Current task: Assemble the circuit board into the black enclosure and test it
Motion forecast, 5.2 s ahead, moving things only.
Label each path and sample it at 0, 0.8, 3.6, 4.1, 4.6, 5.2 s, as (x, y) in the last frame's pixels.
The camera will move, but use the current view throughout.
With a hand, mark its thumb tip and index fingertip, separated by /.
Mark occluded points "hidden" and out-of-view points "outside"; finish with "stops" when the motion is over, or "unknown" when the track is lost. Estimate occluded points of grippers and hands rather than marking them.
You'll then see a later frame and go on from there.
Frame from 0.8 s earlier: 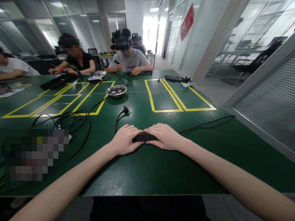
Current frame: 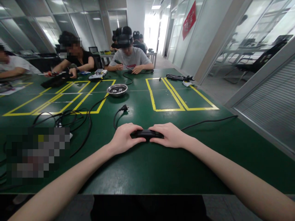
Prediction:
circuit board with attached power cord: hidden hidden (207, 104) (177, 113) (150, 141) (151, 138)
black enclosure lid: (147, 133) (147, 134) (197, 106) (172, 110) (147, 135) (145, 128)
black enclosure base: (147, 137) (147, 139) (198, 110) (172, 116) (151, 147) (147, 147)
left hand: (145, 140)/(142, 133) (144, 136)/(144, 134) (142, 139)/(145, 135) (141, 138)/(145, 132) (148, 149)/(145, 140) (145, 148)/(147, 135)
right hand: (149, 141)/(146, 132) (148, 145)/(138, 133) (201, 106)/(205, 102) (174, 117)/(172, 111) (152, 146)/(144, 139) (153, 144)/(146, 136)

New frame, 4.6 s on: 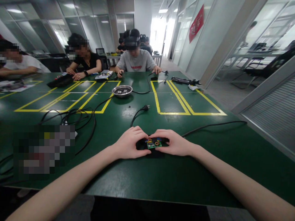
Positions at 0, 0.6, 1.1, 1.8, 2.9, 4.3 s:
circuit board with attached power cord: (153, 144) (154, 141) (151, 139) (149, 138) (148, 134) (149, 138)
black enclosure lid: (151, 138) (149, 130) stops
black enclosure base: (155, 151) (151, 150) (151, 150) (151, 150) (151, 150) (149, 142)
left hand: (151, 152)/(149, 143) (148, 151)/(150, 138) (144, 139)/(144, 139) (141, 138)/(141, 138) (141, 133)/(141, 132) (138, 138)/(137, 139)
right hand: (155, 149)/(148, 142) (156, 147)/(150, 139) (155, 142)/(149, 136) (155, 142)/(149, 134) (156, 136)/(150, 129) (159, 135)/(161, 139)

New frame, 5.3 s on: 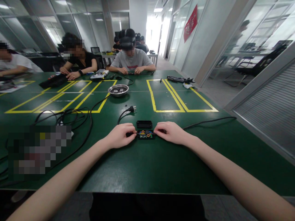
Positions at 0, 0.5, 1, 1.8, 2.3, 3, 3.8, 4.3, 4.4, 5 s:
black enclosure lid: (144, 124) (145, 124) (145, 125) (146, 127) (147, 128) (148, 131) stops
left hand: (135, 135)/(135, 138) (141, 142)/(141, 128) (140, 140)/(141, 120) (140, 140)/(144, 124) (140, 140)/(144, 125) (140, 140)/(145, 131) (141, 138)/(143, 131) (142, 139)/(142, 133) (142, 138)/(141, 134) (145, 137)/(147, 129)
right hand: (155, 132)/(156, 136) (154, 131)/(148, 129) (154, 129)/(150, 127) (153, 130)/(150, 127) (153, 130)/(153, 129) (155, 137)/(153, 133) (156, 140)/(149, 131) (152, 136)/(146, 132) (151, 137)/(146, 132) (147, 138)/(146, 131)

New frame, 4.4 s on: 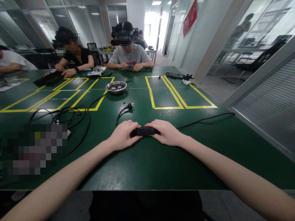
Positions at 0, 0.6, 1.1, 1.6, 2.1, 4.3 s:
left hand: (141, 136)/(140, 131) (144, 135)/(146, 127) (144, 134)/(146, 125) (144, 132)/(142, 126) (143, 132)/(141, 129) (139, 131)/(142, 125)

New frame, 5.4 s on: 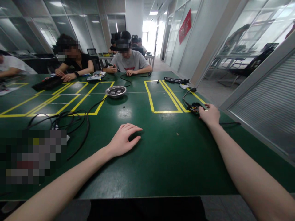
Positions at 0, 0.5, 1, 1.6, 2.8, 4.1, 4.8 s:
circuit board with attached power cord: (195, 108) (200, 105) (181, 118) (149, 141) (149, 138) (145, 134) (145, 132)
black enclosure lid: (190, 107) (193, 106) (178, 115) (145, 136) (145, 124) stops
black enclosure base: (195, 112) (196, 110) (180, 125) (149, 153) (147, 143) stops
left hand: (139, 137)/(143, 132) (140, 137)/(143, 134) (141, 138)/(144, 136) (145, 151)/(141, 140) (143, 153)/(144, 133) (138, 133)/(139, 133) (139, 132)/(139, 133)

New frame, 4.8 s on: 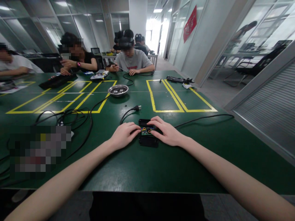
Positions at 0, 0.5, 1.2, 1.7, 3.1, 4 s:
circuit board with attached power cord: (146, 131) (148, 140) (148, 135) (149, 135) (148, 134) (148, 133)
left hand: (140, 130)/(140, 131) (139, 139)/(139, 140) (137, 135)/(139, 135) (138, 137)/(140, 138) (141, 138)/(140, 137) (143, 140)/(143, 126)
right hand: (150, 133)/(147, 127) (157, 136)/(154, 139) (160, 130)/(158, 134) (161, 131)/(159, 135) (159, 129)/(158, 133) (157, 127)/(149, 123)

